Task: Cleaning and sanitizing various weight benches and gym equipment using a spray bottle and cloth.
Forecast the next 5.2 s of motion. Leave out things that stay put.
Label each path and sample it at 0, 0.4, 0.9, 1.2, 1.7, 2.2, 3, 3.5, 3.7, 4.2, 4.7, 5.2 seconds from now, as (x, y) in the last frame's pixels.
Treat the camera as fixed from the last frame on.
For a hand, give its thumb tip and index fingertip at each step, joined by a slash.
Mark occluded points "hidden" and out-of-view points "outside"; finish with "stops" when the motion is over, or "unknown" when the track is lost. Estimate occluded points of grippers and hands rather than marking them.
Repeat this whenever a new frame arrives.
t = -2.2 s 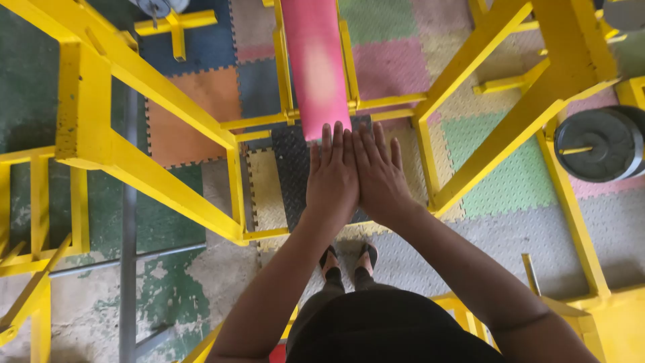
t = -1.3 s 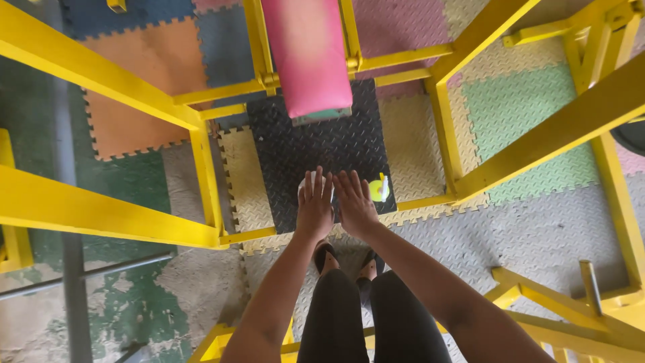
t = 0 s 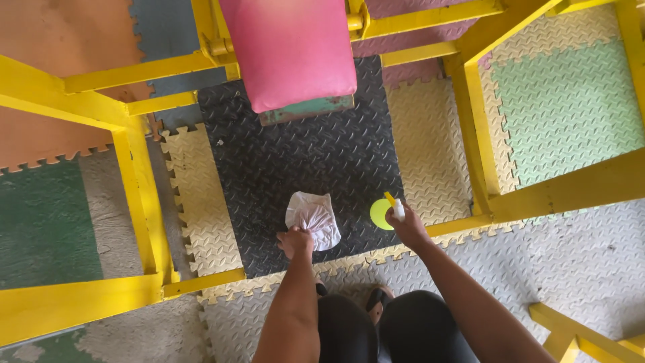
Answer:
yellow-green spray bottle with white trigger head: (387, 212) (389, 212) (429, 236) (539, 345) hidden hidden hidden hidden hidden hidden hidden hidden
white cleaning cloth: (313, 220) (317, 219) (428, 236) hidden hidden hidden hidden hidden hidden hidden hidden hidden
left hand: (308, 230)/(301, 232) (310, 218)/(305, 210) (437, 291)/(415, 217) (532, 352)/(508, 296) unknown
right hand: (386, 215)/(390, 212) (389, 214)/(387, 204) (430, 240)/(425, 222) (521, 346)/(505, 323) unknown

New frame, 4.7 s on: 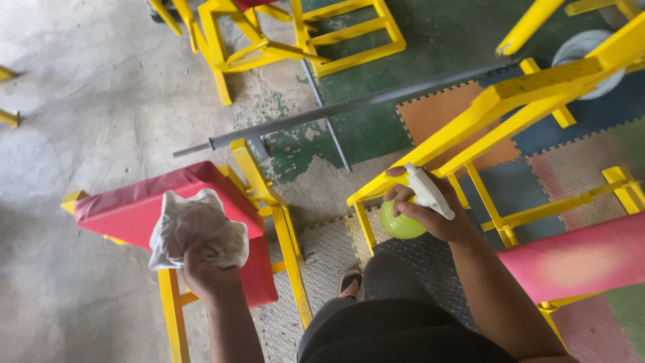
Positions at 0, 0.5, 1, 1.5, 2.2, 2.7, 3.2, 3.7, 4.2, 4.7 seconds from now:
yellow-green spray bottle with white trigger head: (408, 208) (377, 183) (343, 181) (332, 169) (325, 152) (323, 154) (320, 152) (316, 155) (285, 158) (301, 152)
white cleaning cloth: (198, 232) (193, 266) (248, 194) (263, 162) (261, 159) (258, 159) (253, 168) (216, 180) (258, 142) (275, 132)
left hand: (199, 243)/(186, 223) (183, 273)/(180, 262) (234, 207)/(234, 194) (259, 167)/(257, 158) (255, 162)/(254, 156) (251, 163)/(250, 157) (241, 156)/(244, 154) (187, 172)/(208, 171) (261, 148)/(258, 141) (280, 154)/(258, 152)
right hand: (403, 207)/(392, 175) (368, 183)/(353, 158) (329, 186)/(311, 169) (308, 177)/(311, 168) (303, 163)/(304, 153) (302, 166)/(303, 156) (308, 151)/(304, 144) (311, 144)/(308, 132) (283, 150)/(264, 115) (295, 143)/(282, 140)

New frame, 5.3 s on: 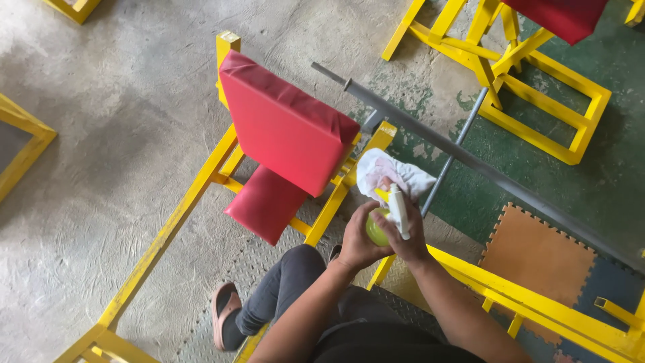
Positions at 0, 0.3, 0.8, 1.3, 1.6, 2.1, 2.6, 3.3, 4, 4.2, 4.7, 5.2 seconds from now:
yellow-green spray bottle with white trigger head: (386, 222) (342, 207) (207, 128) (165, 104) (154, 109) (147, 100) (152, 88) (166, 90) (133, 47) (121, 30) (123, 29) (122, 24)
white cleaning cloth: (392, 175) (388, 171) (371, 103) (324, 67) (324, 64) (288, 33) (318, 57) (366, 81) (288, 34) (274, 29) (272, 8) (275, 30)
left hand: (399, 245)/(377, 203) (362, 229)/(343, 193) (236, 141)/(208, 110) (194, 112)/(165, 88) (184, 114)/(153, 94) (178, 111)/(146, 86) (182, 103)/(154, 73) (197, 107)/(170, 75) (161, 66)/(141, 32) (146, 50)/(126, 16) (146, 49)/(129, 15) (146, 46)/(128, 9)
right hand: (376, 215)/(387, 183) (396, 204)/(396, 166) (371, 111)/(387, 92) (305, 92)/(322, 62) (309, 84)/(323, 42) (270, 48)/(289, 13) (313, 71)/(321, 42) (354, 89)/(383, 73) (269, 33)/(287, 17) (254, 31)/(269, 15) (260, 14)/(274, 5) (245, 37)/(273, 16)

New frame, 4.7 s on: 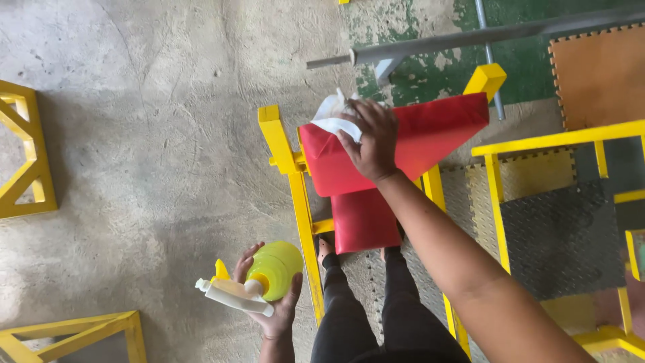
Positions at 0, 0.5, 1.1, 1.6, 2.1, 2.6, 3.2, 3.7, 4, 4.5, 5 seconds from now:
yellow-green spray bottle with white trigger head: (264, 277) (263, 275) (268, 275) (270, 275) (274, 279) (267, 285) (276, 283) (277, 286) (275, 287) (273, 286) (279, 287)
white cleaning cloth: (345, 117) (351, 130) (341, 143) (403, 127) (458, 108) (362, 136) (443, 114) (458, 121) (381, 137) (367, 145) (452, 124)
left hand: (298, 273)/(251, 256) (299, 272)/(249, 255) (303, 269)/(254, 253) (307, 270)/(255, 254) (311, 275)/(259, 258) (303, 278)/(250, 263) (313, 279)/(260, 260) (314, 281)/(263, 262) (313, 282)/(259, 265) (311, 284)/(257, 264) (317, 284)/(265, 262)
right hand: (337, 132)/(342, 112) (327, 161)/(335, 117) (327, 155)/(320, 135) (388, 139)/(386, 115) (455, 118)/(468, 98) (347, 150)/(345, 130) (439, 123)/(444, 109) (444, 133)/(452, 114) (364, 152)/(364, 131) (355, 159)/(347, 146) (440, 138)/(444, 118)

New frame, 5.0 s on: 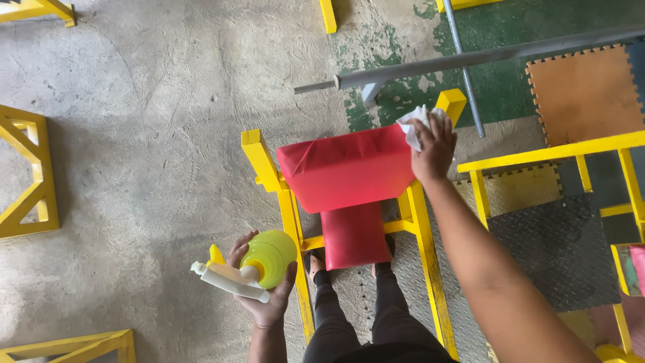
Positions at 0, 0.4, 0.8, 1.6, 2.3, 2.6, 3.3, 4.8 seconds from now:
yellow-green spray bottle with white trigger head: (257, 265) (247, 268) (228, 274) (307, 244) (384, 273) (395, 278) (422, 290) (430, 291)
white cleaning cloth: (422, 127) (360, 145) (295, 168) (350, 196) (397, 192) (421, 210) (440, 214) (436, 209)
left hand: (292, 263)/(245, 243) (282, 263)/(233, 246) (265, 268)/(214, 254) (322, 262)/(299, 227) (392, 295)/(379, 249) (392, 298)/(402, 255) (437, 289)/(429, 246) (443, 286)/(435, 248)
right hand: (413, 140)/(414, 121) (346, 156)/(340, 139) (287, 181)/(276, 179) (356, 201)/(348, 173) (396, 205)/(395, 192) (420, 239)/(405, 210) (438, 242)/(431, 203) (459, 201)/(433, 191)

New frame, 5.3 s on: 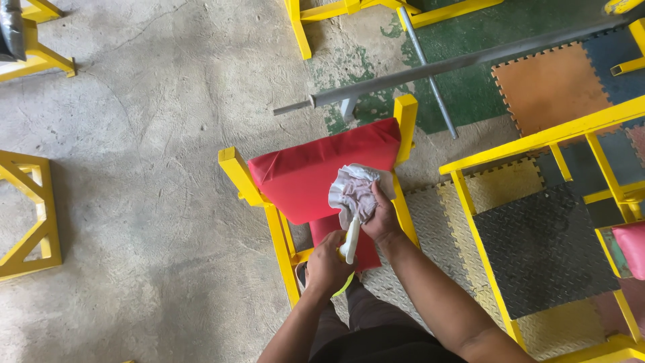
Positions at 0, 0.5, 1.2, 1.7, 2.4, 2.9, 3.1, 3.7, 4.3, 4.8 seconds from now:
yellow-green spray bottle with white trigger head: (344, 264) (343, 266) (342, 263) (336, 263) (327, 243) (305, 194) (296, 186) (277, 173) (271, 172) (269, 174)
white cleaning cloth: (359, 193) (357, 193) (369, 190) (378, 191) (365, 178) (361, 164) (374, 158) (388, 146) (327, 158) (427, 142)
left hand: (356, 262)/(348, 232) (354, 264)/(345, 238) (352, 264)/(344, 231) (346, 261)/(336, 230) (338, 239)/(326, 208) (315, 190)/(304, 163) (308, 181)/(294, 155) (287, 171)/(277, 146) (282, 174)/(274, 145) (279, 178)/(272, 150)
right hand: (376, 181)/(356, 174) (375, 181)/(354, 174) (370, 178)/(365, 181) (379, 177)/(375, 180) (359, 187)/(361, 177) (357, 165)/(364, 152) (369, 158)/(372, 146) (370, 135)/(398, 137) (309, 173)/(315, 151) (421, 133)/(422, 134)

